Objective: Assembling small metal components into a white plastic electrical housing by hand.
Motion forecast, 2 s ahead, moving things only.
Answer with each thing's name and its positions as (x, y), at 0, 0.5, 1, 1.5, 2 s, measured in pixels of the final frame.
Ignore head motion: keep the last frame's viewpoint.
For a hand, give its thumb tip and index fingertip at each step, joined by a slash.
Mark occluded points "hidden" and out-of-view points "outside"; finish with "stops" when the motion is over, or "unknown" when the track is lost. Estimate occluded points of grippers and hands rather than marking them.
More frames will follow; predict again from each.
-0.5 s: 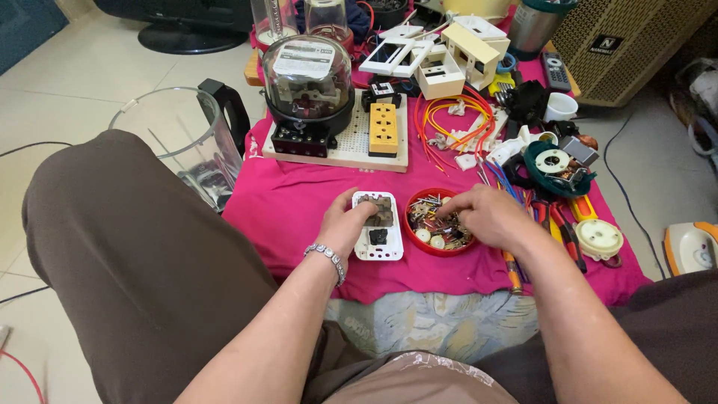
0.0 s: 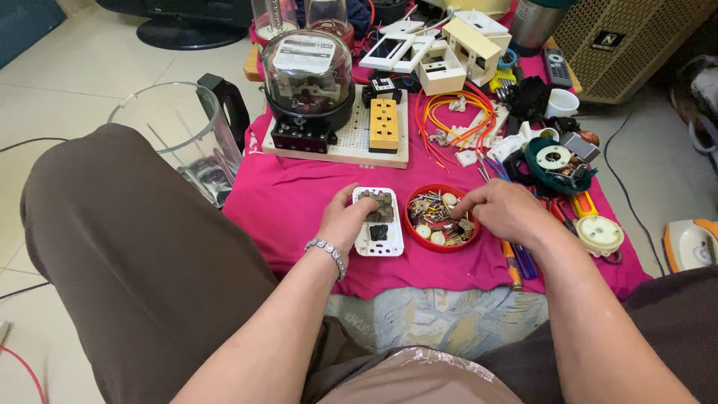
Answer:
right hand: (479, 215)/(452, 218) (489, 216)/(462, 224) (491, 219)/(463, 224) (490, 214)/(464, 220) (493, 223)/(463, 234)

